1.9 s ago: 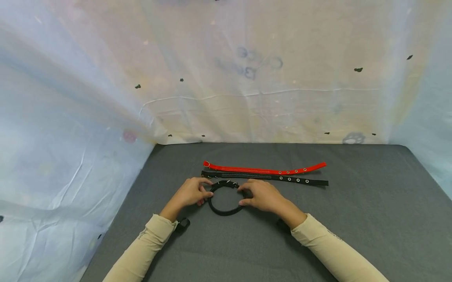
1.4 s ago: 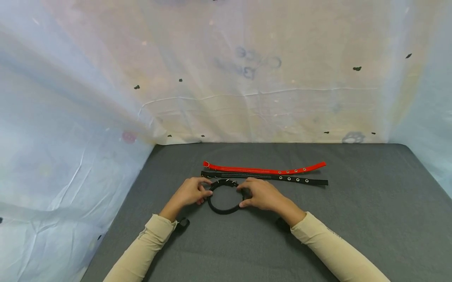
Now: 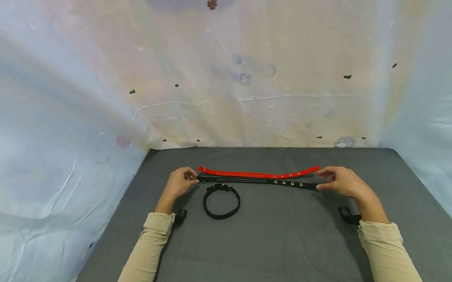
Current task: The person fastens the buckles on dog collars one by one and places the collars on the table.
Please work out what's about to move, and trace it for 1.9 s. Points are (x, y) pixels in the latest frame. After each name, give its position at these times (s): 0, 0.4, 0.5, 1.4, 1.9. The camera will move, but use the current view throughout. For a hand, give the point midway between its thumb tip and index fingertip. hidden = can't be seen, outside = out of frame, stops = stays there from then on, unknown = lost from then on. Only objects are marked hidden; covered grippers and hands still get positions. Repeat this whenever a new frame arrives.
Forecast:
left hand: (194, 180) (196, 178) (196, 179) (195, 177) (193, 169)
right hand: (314, 182) (315, 188) (315, 189) (313, 181) (316, 174)

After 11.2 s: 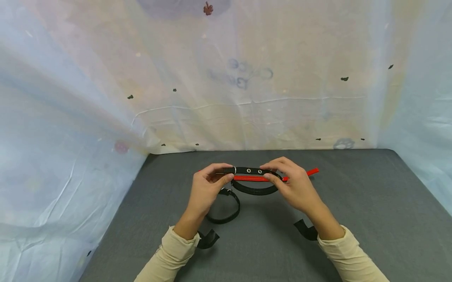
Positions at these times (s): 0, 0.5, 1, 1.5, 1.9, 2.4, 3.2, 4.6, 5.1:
black dog collar: (255, 181) (256, 183) (257, 186) (257, 191) (258, 198) (259, 201) (259, 194) (247, 196) (249, 196)
left hand: (230, 172) (234, 175) (238, 179) (239, 181) (241, 184) (243, 183) (242, 186) (239, 179) (240, 179)
right hand: (260, 174) (256, 178) (251, 182) (249, 184) (247, 191) (251, 191) (256, 186) (248, 180) (250, 182)

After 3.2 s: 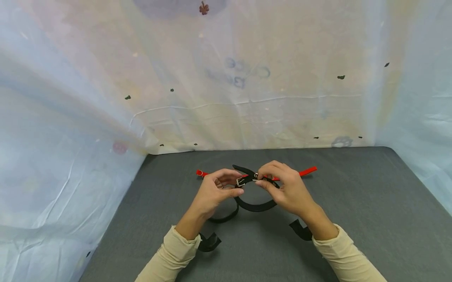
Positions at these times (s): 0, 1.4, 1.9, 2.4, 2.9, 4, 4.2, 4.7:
black dog collar: (257, 193) (245, 194) stops
left hand: (240, 185) (237, 178) (238, 178) (239, 180) (239, 180) (228, 171) (223, 168) (235, 175)
right hand: (254, 185) (246, 179) stops

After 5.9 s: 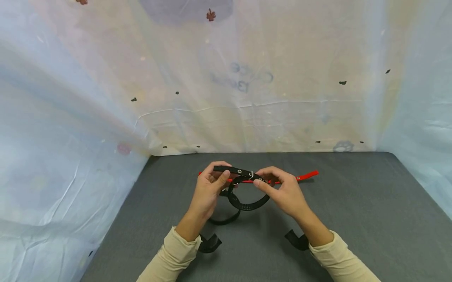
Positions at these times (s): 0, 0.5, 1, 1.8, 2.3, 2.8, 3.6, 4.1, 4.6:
left hand: (228, 169) (232, 174) (240, 180) (241, 178) (239, 177) (238, 176) (228, 172) (223, 162) (221, 164)

